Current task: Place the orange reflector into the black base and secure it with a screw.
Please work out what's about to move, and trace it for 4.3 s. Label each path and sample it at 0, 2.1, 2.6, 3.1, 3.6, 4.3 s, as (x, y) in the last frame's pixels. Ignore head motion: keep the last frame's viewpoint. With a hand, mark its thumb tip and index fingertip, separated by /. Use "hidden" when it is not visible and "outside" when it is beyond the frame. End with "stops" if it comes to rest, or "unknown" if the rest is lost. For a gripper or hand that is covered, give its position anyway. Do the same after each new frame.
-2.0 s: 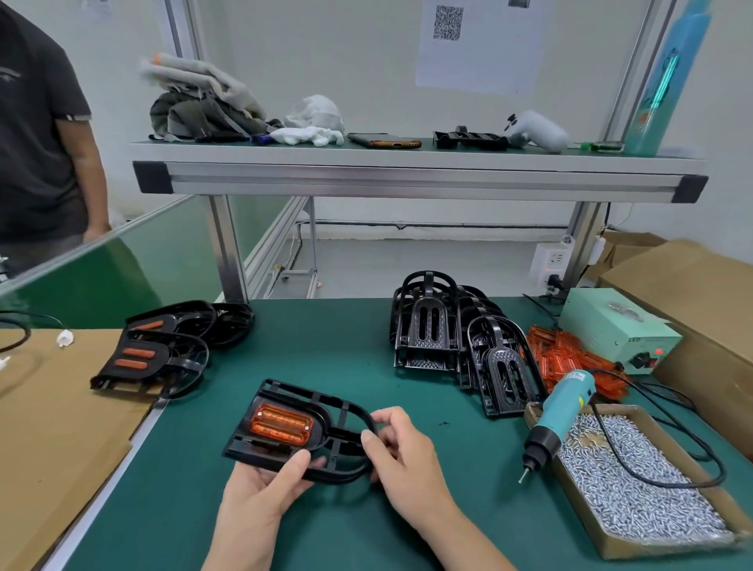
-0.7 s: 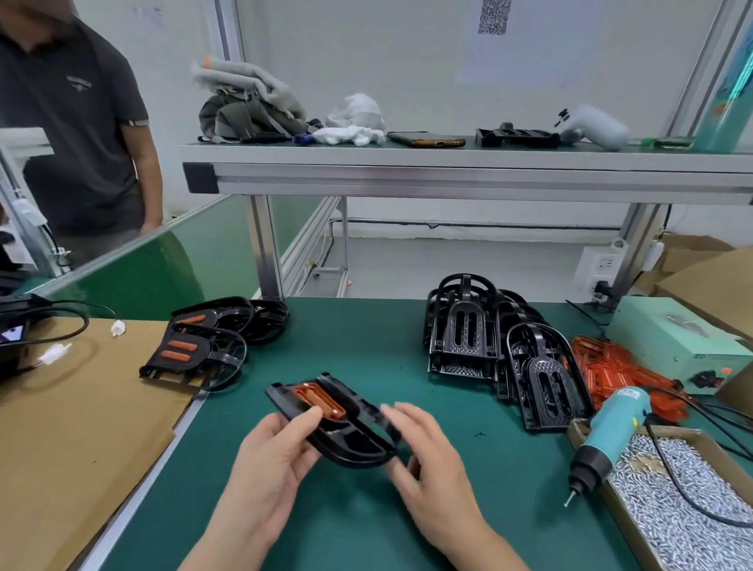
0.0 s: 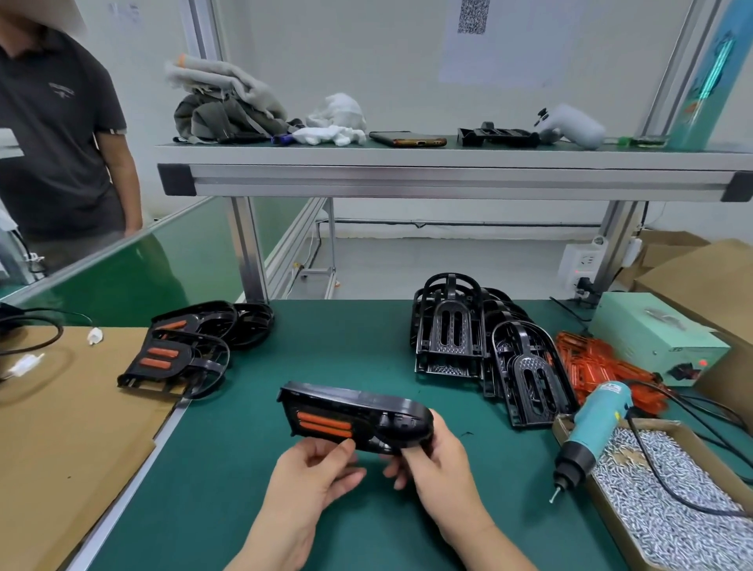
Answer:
black base with fitted orange reflector: (355, 419) hidden hidden (148, 365) stops
right hand: (395, 424)/(392, 420) (378, 452)/(380, 436) (380, 454)/(378, 438) (378, 450)/(378, 438) (384, 443)/(383, 432) (487, 292)/(494, 300)

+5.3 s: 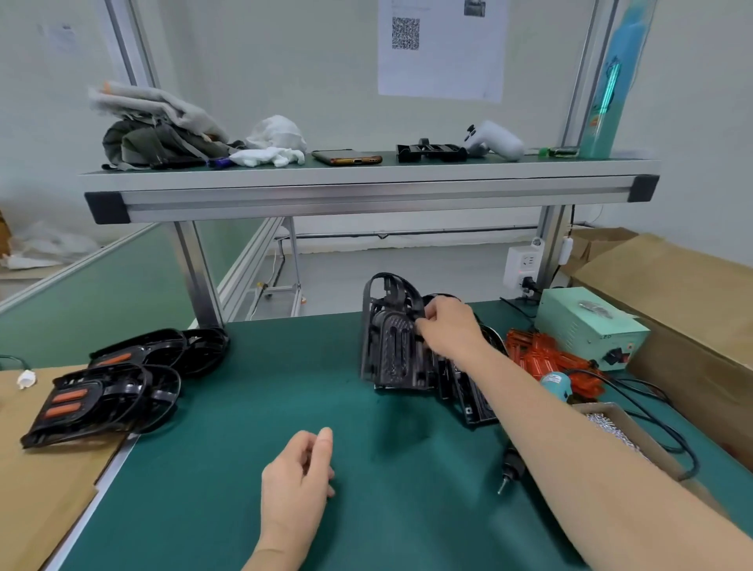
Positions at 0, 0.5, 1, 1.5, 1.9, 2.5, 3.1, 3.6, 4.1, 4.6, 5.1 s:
black plastic base: (394, 330) (368, 439) (365, 464) (358, 491) (358, 492) (378, 493) (381, 524) stops
orange reflector: hidden hidden hidden hidden hidden hidden hidden hidden (482, 326) (373, 419) (352, 437)
left hand: (324, 431)/(327, 463) (320, 443)/(333, 426) (358, 509)/(339, 482) (362, 542)/(330, 504) (364, 523)/(337, 442) (377, 544)/(329, 432) (376, 550)/(332, 431) (379, 549)/(336, 432) (363, 519)/(339, 435) (327, 481)/(333, 479) (326, 481)/(333, 481)
right hand: (421, 321)/(424, 326) (397, 440)/(385, 422) (384, 464)/(365, 458) (391, 477)/(368, 427) (351, 479)/(349, 436) (415, 374)/(408, 359) (527, 360)/(537, 358) (543, 355)/(545, 356) (489, 323)/(486, 325) (385, 418)/(387, 419) (366, 437)/(362, 440)

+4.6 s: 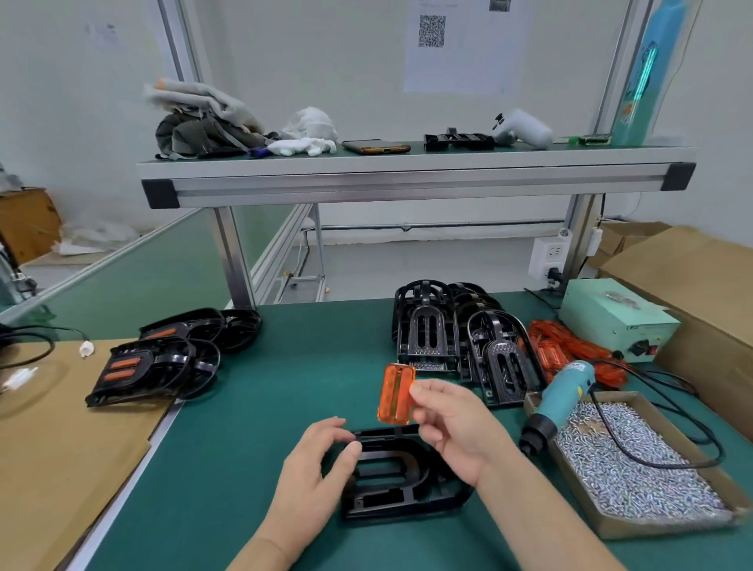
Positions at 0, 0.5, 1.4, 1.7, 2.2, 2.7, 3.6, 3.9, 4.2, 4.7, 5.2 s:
orange reflector: (397, 393) (376, 409) (360, 421) (373, 444) (382, 447) (390, 446) (394, 453) (383, 463) (386, 473) (389, 479) (398, 481)
left hand: (352, 448)/(358, 446) (352, 447)/(358, 447) (348, 448)/(349, 440) (351, 445)/(349, 434) (357, 461)/(357, 416) (374, 466)/(367, 430) (312, 449)/(331, 430) (334, 447)/(340, 451) (356, 463)/(360, 467) (366, 472)/(372, 472) (364, 474)/(371, 464)
right hand: (407, 393)/(409, 393) (389, 409)/(386, 412) (379, 419)/(369, 418) (386, 399)/(380, 411) (396, 424)/(391, 418) (411, 410)/(395, 409) (413, 436)/(411, 433) (402, 445)/(398, 444) (409, 449)/(401, 448) (411, 453)/(402, 452) (558, 403)/(552, 412)

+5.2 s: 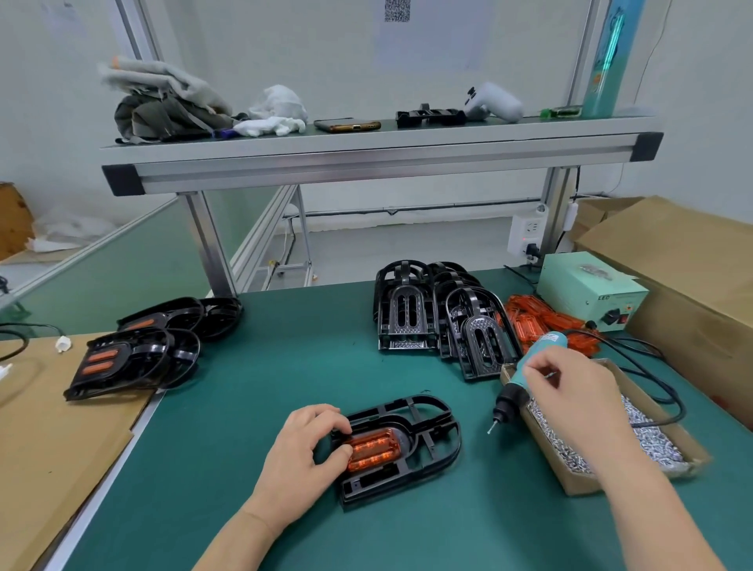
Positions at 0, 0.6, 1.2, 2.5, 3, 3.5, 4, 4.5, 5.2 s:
teal electric screwdriver: (526, 372) (526, 372) (526, 372) (526, 372) (531, 370) (542, 365) (492, 355) (481, 343) (487, 347)
small silver screw: hidden hidden hidden (371, 408) (372, 416) (372, 419) (393, 426) (389, 422) (390, 419)
left hand: (347, 449)/(352, 439) (347, 454)/(353, 431) (342, 433)/(346, 420) (372, 415)/(377, 418) (373, 422)/(370, 413) (369, 415)/(367, 414) (387, 434)/(383, 424) (386, 436)/(382, 429) (388, 428)/(386, 424)
right hand: (531, 372)/(524, 380) (547, 413)/(545, 416) (542, 409)/(539, 410) (379, 408)/(369, 408) (505, 365)/(550, 358) (517, 352)/(536, 356) (476, 315)/(478, 317) (461, 308)/(472, 313) (469, 312)/(478, 320)

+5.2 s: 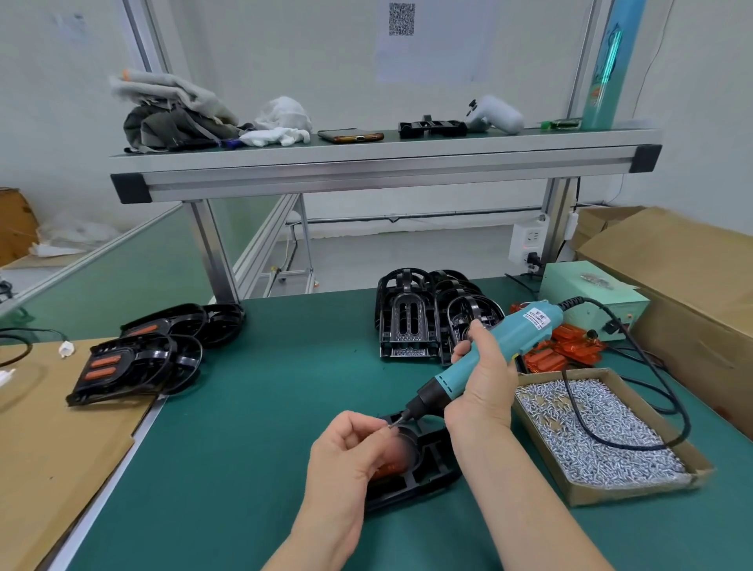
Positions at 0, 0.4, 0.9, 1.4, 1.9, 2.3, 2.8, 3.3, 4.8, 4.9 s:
teal electric screwdriver: (488, 356) (484, 360) (483, 367) (496, 344) (458, 342) (442, 343) (418, 341) (438, 336) (517, 374) (518, 374)
left hand: (389, 436)/(388, 432) (388, 437)/(389, 443) (370, 433)/(384, 405) (403, 464)/(370, 401) (410, 481)/(393, 457) (409, 482)/(390, 463) stops
right hand: (470, 320)/(480, 328) (467, 326)/(476, 334) (464, 334)/(473, 343) (474, 317)/(486, 325) (426, 327)/(436, 339) (408, 333)/(416, 343) (386, 336)/(404, 360) (407, 328)/(419, 333) (512, 346)/(546, 356) (511, 345)/(546, 355)

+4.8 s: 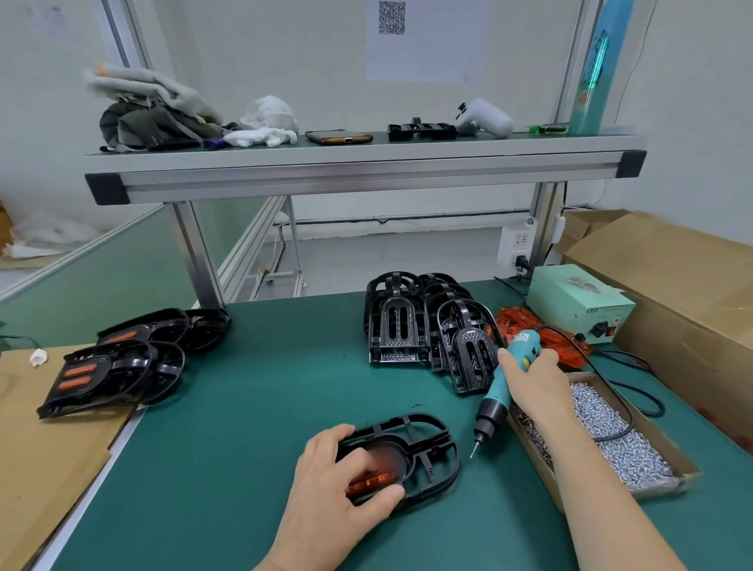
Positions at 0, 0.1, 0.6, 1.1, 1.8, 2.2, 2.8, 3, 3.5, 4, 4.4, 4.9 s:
teal electric screwdriver: (507, 379) (508, 379) (511, 379) (511, 379) (511, 379) (511, 379) (508, 379) (510, 380) (524, 363) (467, 344) (469, 348) (472, 349)
small silver screw: hidden hidden hidden hidden (396, 420) (385, 433) (343, 451) (338, 449) (350, 451) (375, 453) (373, 445) (375, 446)
left hand: (398, 496)/(378, 472) (398, 495)/(378, 472) (396, 495)/(381, 475) (387, 483)/(384, 471) (396, 433)/(402, 416) (382, 446)/(390, 450) (338, 456)/(344, 456) (333, 455)/(339, 455) (342, 455)/(349, 462) (363, 461)/(371, 467) (363, 454)/(372, 459) (365, 454)/(374, 457)
right hand: (502, 350)/(535, 360) (501, 349)/(535, 359) (525, 376)/(532, 391) (529, 420)/(529, 419) (398, 419)/(403, 406) (388, 427)/(390, 418) (487, 364)/(530, 370) (490, 366)/(520, 376) (509, 323)/(507, 339) (441, 311)/(452, 326) (445, 311)/(456, 325) (447, 313)/(458, 326)

